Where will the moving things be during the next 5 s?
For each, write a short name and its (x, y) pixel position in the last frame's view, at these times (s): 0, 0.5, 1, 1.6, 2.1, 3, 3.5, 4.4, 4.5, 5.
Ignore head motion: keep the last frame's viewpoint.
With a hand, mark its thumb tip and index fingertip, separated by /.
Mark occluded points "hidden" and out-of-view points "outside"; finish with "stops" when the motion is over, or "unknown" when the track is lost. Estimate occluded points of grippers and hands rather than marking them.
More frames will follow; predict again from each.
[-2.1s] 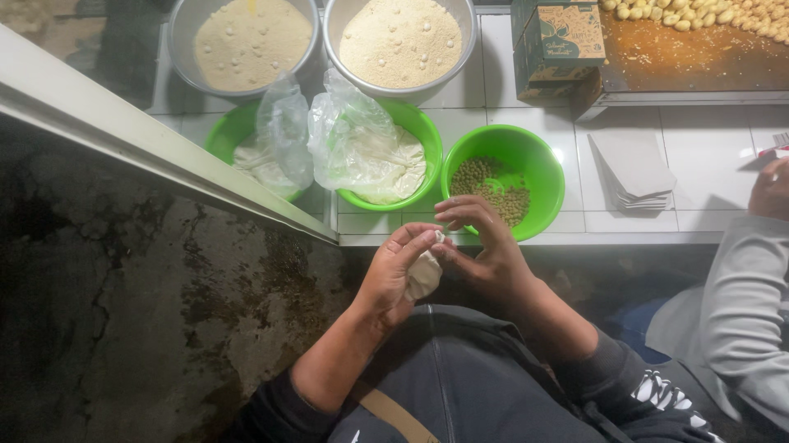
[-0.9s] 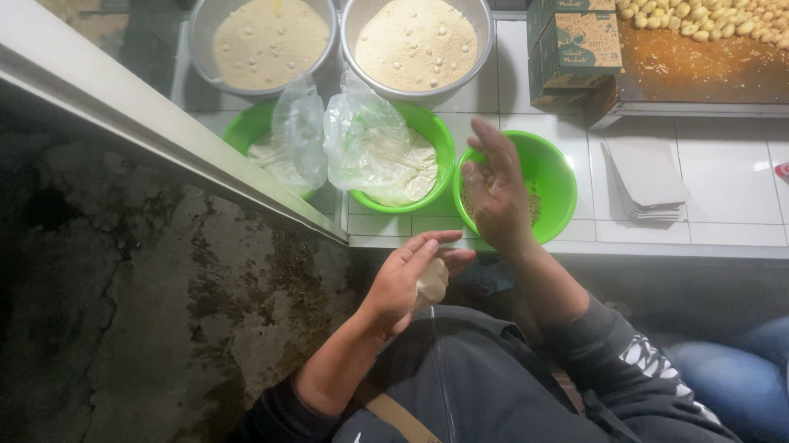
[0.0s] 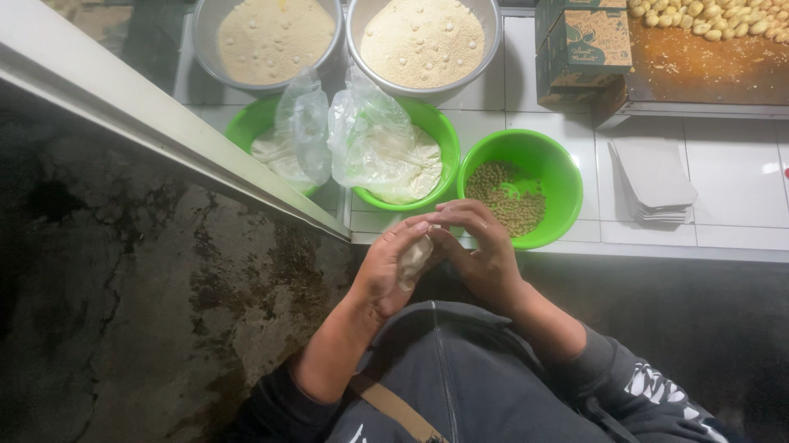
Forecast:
lump of white dough: (414, 257) (421, 265) (419, 262) (418, 264) (424, 269) (434, 278) (431, 277) (410, 244) (416, 254) (426, 261)
left hand: (418, 228)/(434, 221) (429, 235)/(437, 235) (428, 231)/(440, 225) (438, 248)/(444, 235) (434, 238)/(442, 226) (438, 242)/(453, 229) (437, 241)/(460, 232) (399, 212)/(437, 213) (417, 224)/(437, 222) (436, 235)/(443, 226)
right hand: (435, 237)/(434, 221) (465, 230)/(453, 216) (494, 198)/(485, 187) (508, 209)/(510, 205) (445, 250)/(445, 231) (451, 254)/(457, 229) (468, 202)/(468, 185) (448, 227)/(440, 214) (445, 233)/(443, 218) (457, 236)/(454, 226)

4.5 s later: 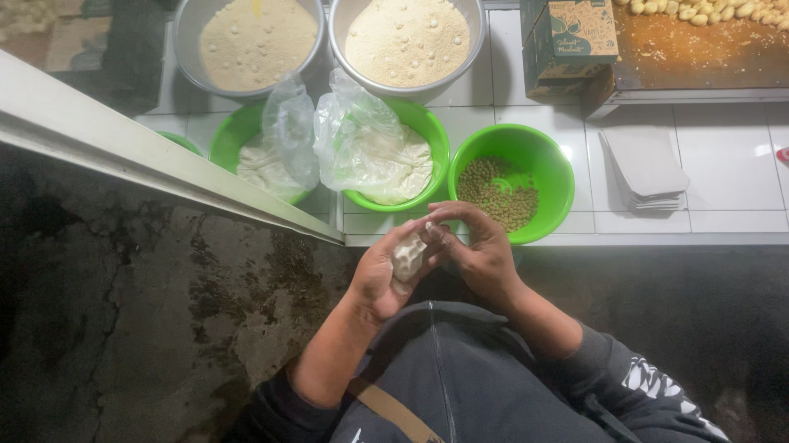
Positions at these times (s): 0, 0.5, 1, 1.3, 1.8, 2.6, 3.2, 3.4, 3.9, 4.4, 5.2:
lump of white dough: (408, 256) (418, 262) (418, 264) (412, 269) (409, 266) (420, 274) (427, 275) (427, 278) (417, 273) (403, 262) (407, 258)
left hand: (407, 225)/(427, 223) (427, 235)/(433, 227) (433, 237)/(440, 228) (426, 242)/(438, 230) (427, 246)/(433, 233) (425, 237)/(431, 227) (429, 235)/(442, 224) (426, 241)/(445, 228) (419, 234)/(434, 217) (427, 255)/(439, 220) (409, 231)/(426, 221)
right hand: (435, 233)/(432, 218) (447, 236)/(444, 226) (449, 248)/(443, 236) (508, 187)/(509, 184) (484, 197)/(489, 188) (436, 250)/(440, 233) (438, 248)/(439, 231) (438, 253)/(440, 230) (436, 250)/(430, 230) (440, 176)/(424, 162) (427, 244)/(423, 228)

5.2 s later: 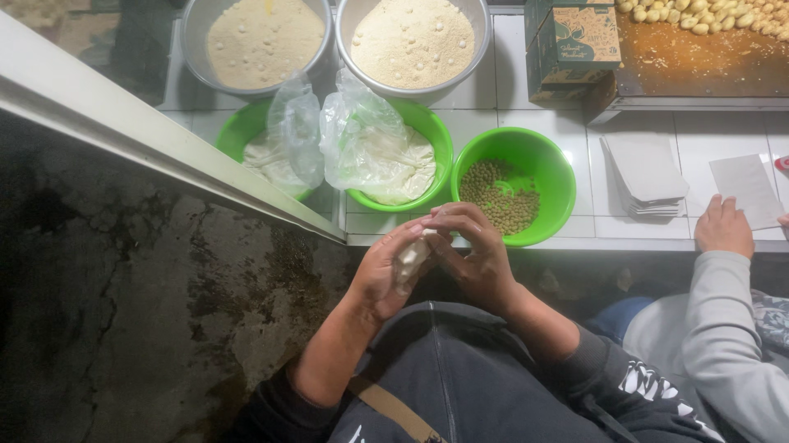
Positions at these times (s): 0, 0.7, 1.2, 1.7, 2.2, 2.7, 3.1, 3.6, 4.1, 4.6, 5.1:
lump of white dough: (411, 257) (400, 258) (416, 268) (414, 268) (415, 269) (419, 272) (421, 274) (420, 272) (425, 274) (427, 277) (429, 279)
left hand: (413, 230)/(430, 221) (401, 220)/(411, 216) (426, 238)/(436, 233) (439, 253)/(445, 244) (422, 240)/(431, 221) (428, 241)/(436, 229) (428, 235)/(433, 227) (424, 232)/(435, 228) (427, 230)/(436, 226) (432, 235)/(445, 222) (432, 239)/(461, 231)
right hand: (431, 243)/(428, 227) (450, 245)/(442, 228) (462, 234)/(455, 221) (499, 214)/(502, 208) (487, 207)/(490, 198) (441, 249)/(441, 234) (440, 256)/(435, 232) (445, 246)/(444, 235) (440, 245)/(444, 231) (444, 248)/(447, 229) (473, 200)/(481, 181)

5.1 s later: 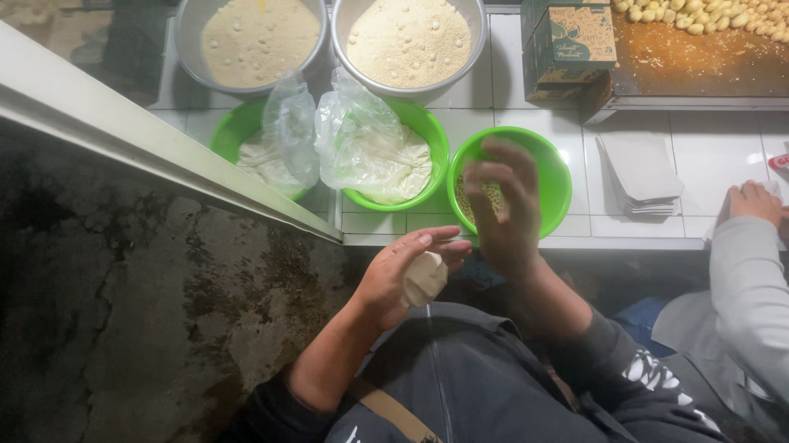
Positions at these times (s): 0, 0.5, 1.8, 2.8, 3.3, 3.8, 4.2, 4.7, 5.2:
lump of white dough: (424, 278) (401, 234) (398, 259) (407, 270) (411, 266) (421, 273) (423, 276) (421, 276) (401, 245)
left hand: (427, 238)/(455, 229) (387, 224)/(395, 207) (391, 230)/(407, 217) (429, 253)/(436, 239) (423, 238)/(432, 221) (425, 235)/(439, 233) (426, 240)/(446, 226) (427, 247)/(454, 229) (404, 232)/(423, 226)
right hand: (466, 197)/(475, 179) (420, 244)/(410, 229) (436, 258)/(428, 247) (477, 210)/(482, 203) (432, 248)/(432, 240) (436, 254)/(443, 234) (441, 250)/(444, 237) (439, 252)/(445, 237) (424, 228)/(401, 224)

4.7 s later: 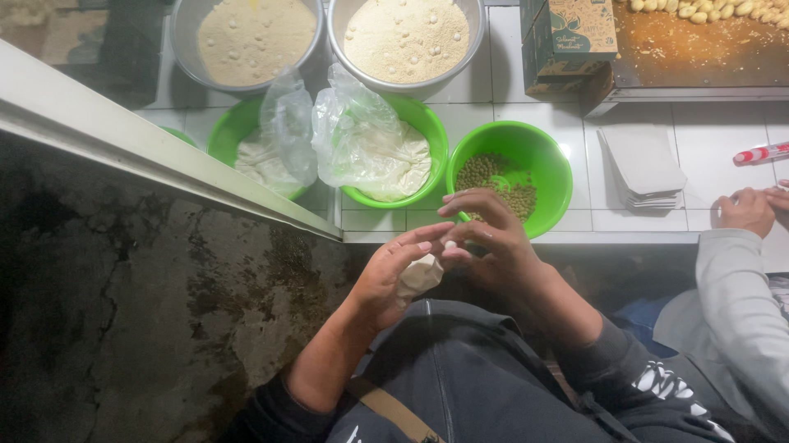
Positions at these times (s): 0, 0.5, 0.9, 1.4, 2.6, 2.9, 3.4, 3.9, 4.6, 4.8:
lump of white dough: (419, 276) (398, 245) (403, 238) (406, 263) (409, 266) (413, 274) (420, 275) (417, 275) (390, 250) (389, 236)
left hand: (425, 246)/(452, 228) (402, 231)/(420, 226) (385, 212)/(406, 205) (411, 229)/(427, 220) (419, 242)/(426, 222) (421, 242)/(430, 231) (423, 238)/(435, 230) (420, 236)/(431, 221) (412, 237)/(425, 216) (382, 222)/(399, 210)
right hand: (437, 252)/(443, 236) (422, 227)/(399, 223) (420, 230)/(414, 218) (443, 232)/(437, 218) (431, 242)/(426, 231) (434, 245)/(434, 230) (433, 250)/(436, 230) (434, 249)/(430, 231) (433, 197)/(414, 196) (411, 245)/(399, 232)

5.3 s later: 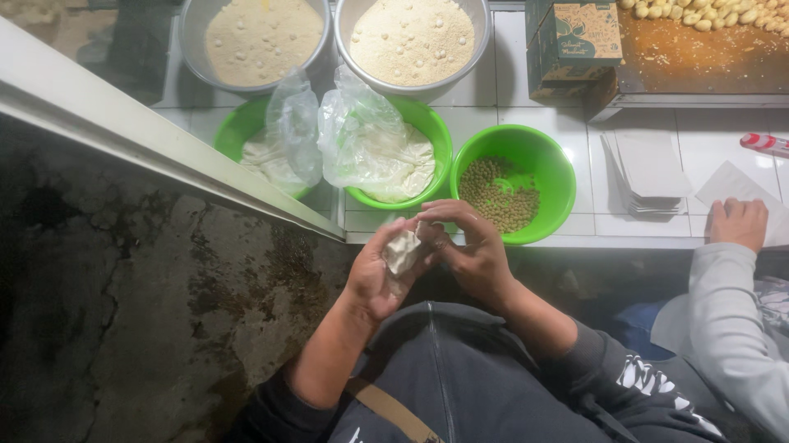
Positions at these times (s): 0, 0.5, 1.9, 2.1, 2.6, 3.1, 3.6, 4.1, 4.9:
lump of white dough: (402, 251) (408, 257) (406, 261) (407, 260) (412, 268) (422, 275) (418, 273) (423, 277) (399, 253)
left hand: (395, 224)/(420, 221) (412, 230)/(419, 226) (432, 250)/(435, 235) (427, 239)/(436, 226) (426, 241)/(434, 230) (428, 238)/(442, 228) (427, 245)/(436, 224) (421, 235)/(453, 230) (391, 224)/(423, 222)
right hand: (427, 233)/(423, 218) (440, 233)/(436, 215) (489, 209)/(491, 201) (456, 224)/(452, 212) (440, 245)/(441, 231) (438, 251)/(443, 234) (439, 258)/(435, 235) (484, 168)/(499, 125) (432, 240)/(424, 225)

